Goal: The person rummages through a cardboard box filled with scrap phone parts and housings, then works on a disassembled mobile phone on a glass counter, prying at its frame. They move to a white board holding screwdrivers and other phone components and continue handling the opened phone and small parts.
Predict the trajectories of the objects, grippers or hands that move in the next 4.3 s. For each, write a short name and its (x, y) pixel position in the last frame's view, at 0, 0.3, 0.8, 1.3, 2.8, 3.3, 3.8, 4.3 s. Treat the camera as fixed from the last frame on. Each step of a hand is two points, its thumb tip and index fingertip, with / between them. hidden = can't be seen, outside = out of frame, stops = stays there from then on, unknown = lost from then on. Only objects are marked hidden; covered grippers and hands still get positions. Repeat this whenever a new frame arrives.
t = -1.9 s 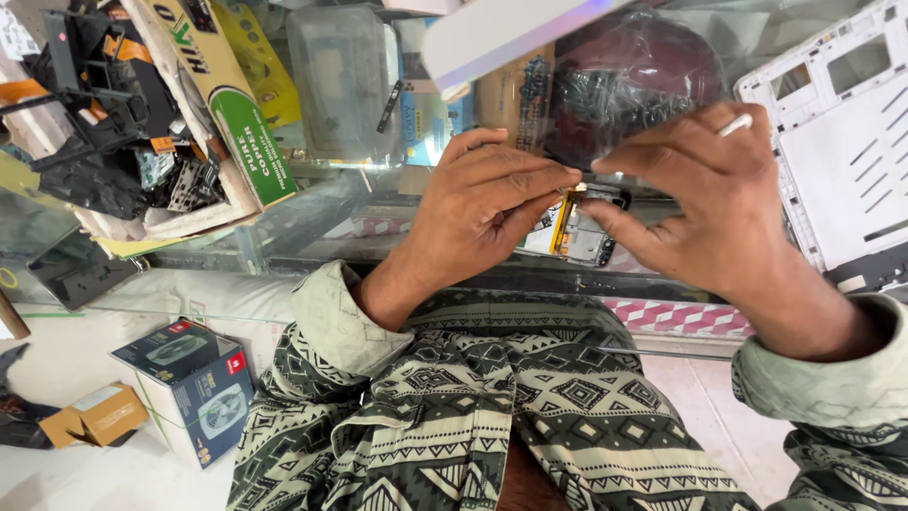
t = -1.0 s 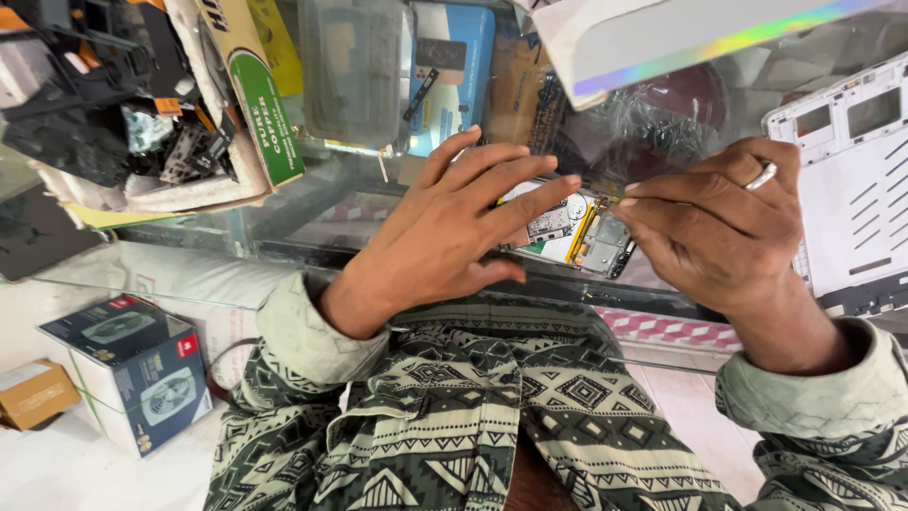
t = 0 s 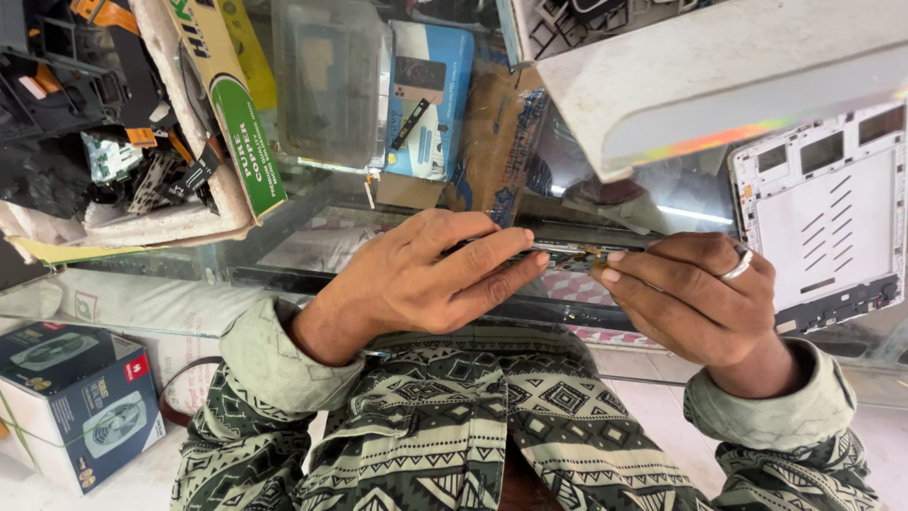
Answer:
opened phone with exposed battery and circuit board: (556, 251) (563, 252) (558, 255) (556, 253) (479, 302) stops
cardboard box of scrap phone parts: (121, 121) (121, 121) (121, 121) (121, 121) (121, 121) (121, 121) (150, 161) (171, 79)
small orange flex cable: (599, 263) (594, 257) (589, 258) (588, 253) (486, 229) (438, 205) hidden hidden
left hand: (513, 264)/(541, 252) (515, 267)/(541, 257) (517, 272)/(540, 259) (503, 263)/(537, 255) (379, 251)/(366, 230) (207, 245)/(104, 254) (206, 201)/(112, 181) (333, 218)/(269, 175)
right hand: (606, 265)/(608, 269) (611, 270)/(611, 270) (613, 264)/(606, 267) (609, 261)/(603, 267) (501, 233)/(503, 230) (439, 187)/(434, 178) (449, 103)/(447, 98) (358, 111)/(311, 109)

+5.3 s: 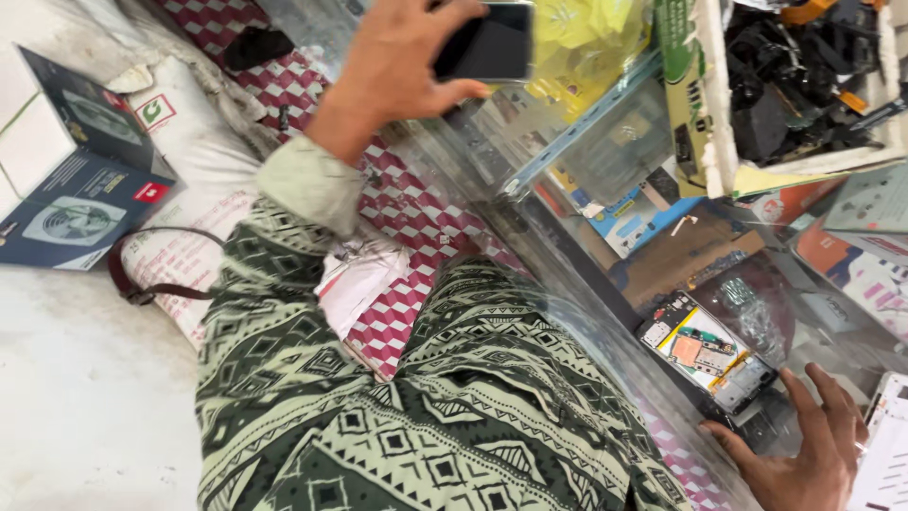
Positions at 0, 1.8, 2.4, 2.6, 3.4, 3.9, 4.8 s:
opened phone with exposed battery and circuit board: (707, 355) (707, 355) (673, 349) (663, 343) (582, 236) (571, 241) (585, 248)
black smartphone in clear case: (475, 41) hidden (539, 78) stops
left hand: (485, 93)/(479, 7) (525, 128)/(522, 85) (617, 364)/(734, 332) (609, 349)/(703, 316) (539, 264)/(611, 207) (531, 268)/(593, 210) (547, 280)/(612, 218)
right hand: (712, 428)/(786, 385) (700, 393)/(763, 376) (649, 378)/(749, 388) (639, 379)/(741, 375) (678, 430)/(693, 426) (718, 361)/(720, 365) (685, 293)/(691, 292)

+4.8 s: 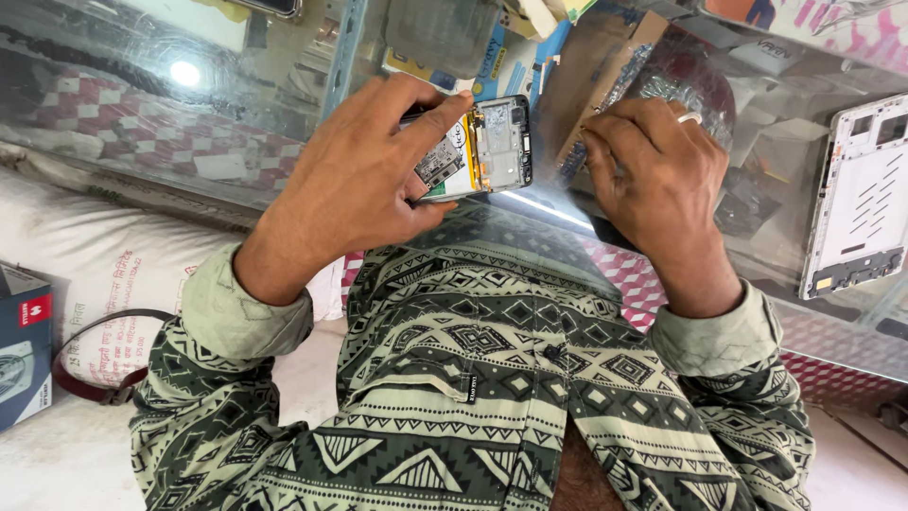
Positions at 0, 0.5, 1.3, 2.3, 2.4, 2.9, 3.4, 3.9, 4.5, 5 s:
opened phone with exposed battery and circuit board: (457, 152) (467, 151) (445, 157) (462, 156) (463, 157) (470, 159) (474, 158) (481, 117) (403, 57) (55, 43)
left hand: (442, 204)/(465, 102) (449, 204)/(472, 101) (434, 208)/(463, 109) (443, 211)/(468, 106) (443, 213)/(468, 104) (442, 209)/(476, 97) (445, 209)/(512, 115) (450, 175)/(504, 99) (367, 124)/(372, 5) outside
right hand: (590, 135)/(595, 131) (714, 113)/(697, 126) (661, 100)/(650, 100) (583, 66)/(582, 59) (582, 65)/(584, 56) (640, 73)/(634, 94) (688, 70)/(659, 113) (685, 54)/(667, 99) outside/(695, 48) (450, 19)/(454, 59)

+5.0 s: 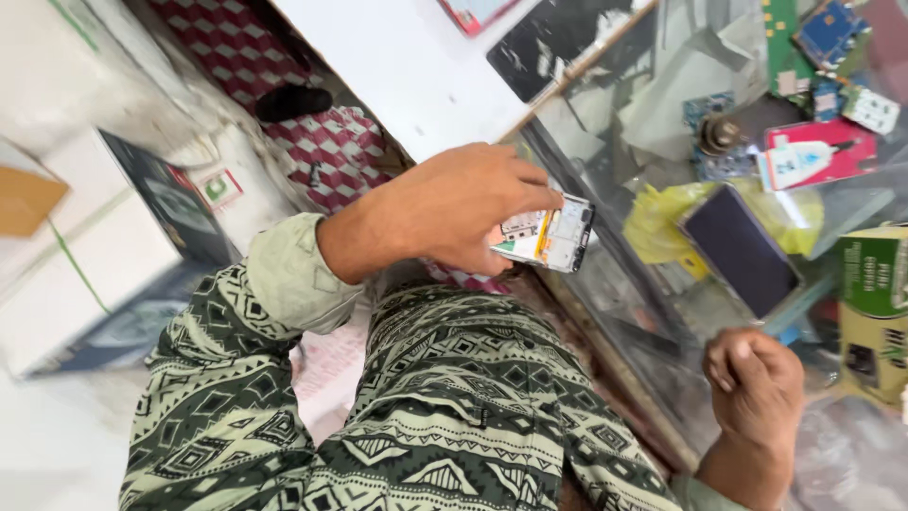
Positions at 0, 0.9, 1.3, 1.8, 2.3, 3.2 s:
opened phone with exposed battery and circuit board: (532, 230) outside outside outside outside outside
red phone back housing: (477, 11) (477, 11) outside outside outside outside
left hand: (500, 259)/(556, 209) outside outside outside outside outside
right hand: (742, 346)/(720, 359) (396, 146)/(415, 127) (387, 91)/(420, 91) (465, 93)/(471, 85) (442, 79)/(445, 74) (335, 63)/(341, 47)

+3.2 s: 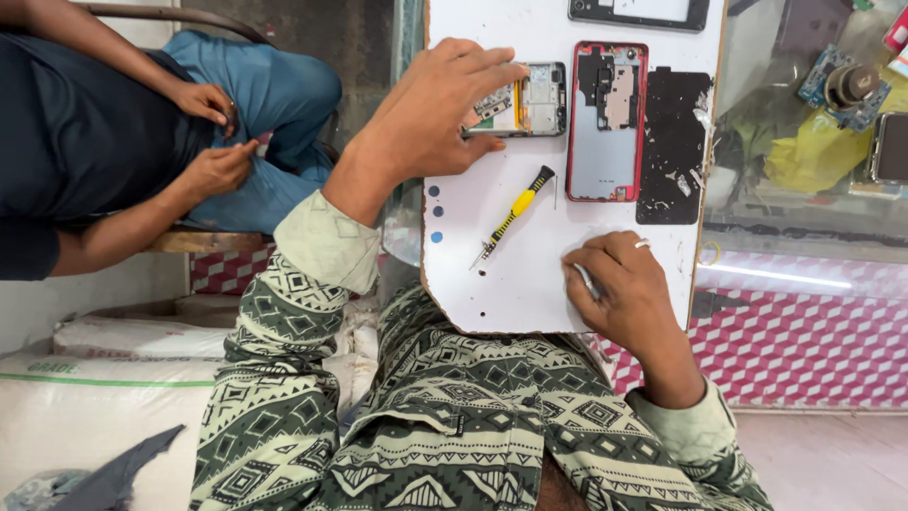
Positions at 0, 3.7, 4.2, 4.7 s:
opened phone with exposed battery and circuit board: (508, 101) (536, 56) (529, 56) (490, 111)
left hand: (496, 147)/(522, 69) (465, 143)/(468, 67) (467, 138)/(466, 59) (482, 148)/(483, 65)

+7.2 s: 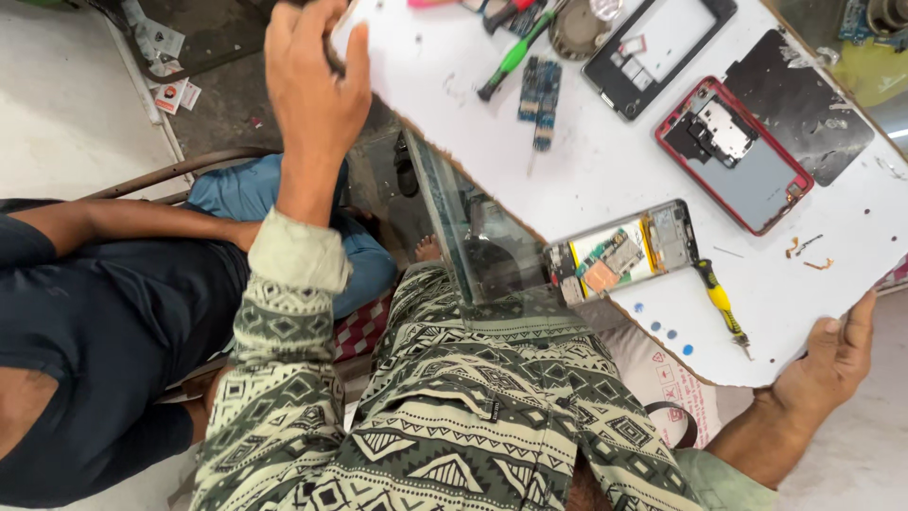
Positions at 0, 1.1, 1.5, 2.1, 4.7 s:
white work board: (638, 156) (635, 148) (624, 156) (608, 168) (611, 139)
yellow and black screwdriver: (722, 302) (722, 302) (722, 302) (783, 251) (879, 92)
left hand: (361, 21)/(339, 7) (329, 134)/(310, 148) (341, 116)/(285, 77) (424, 168)/(371, 101) (313, 22)/(285, 22)

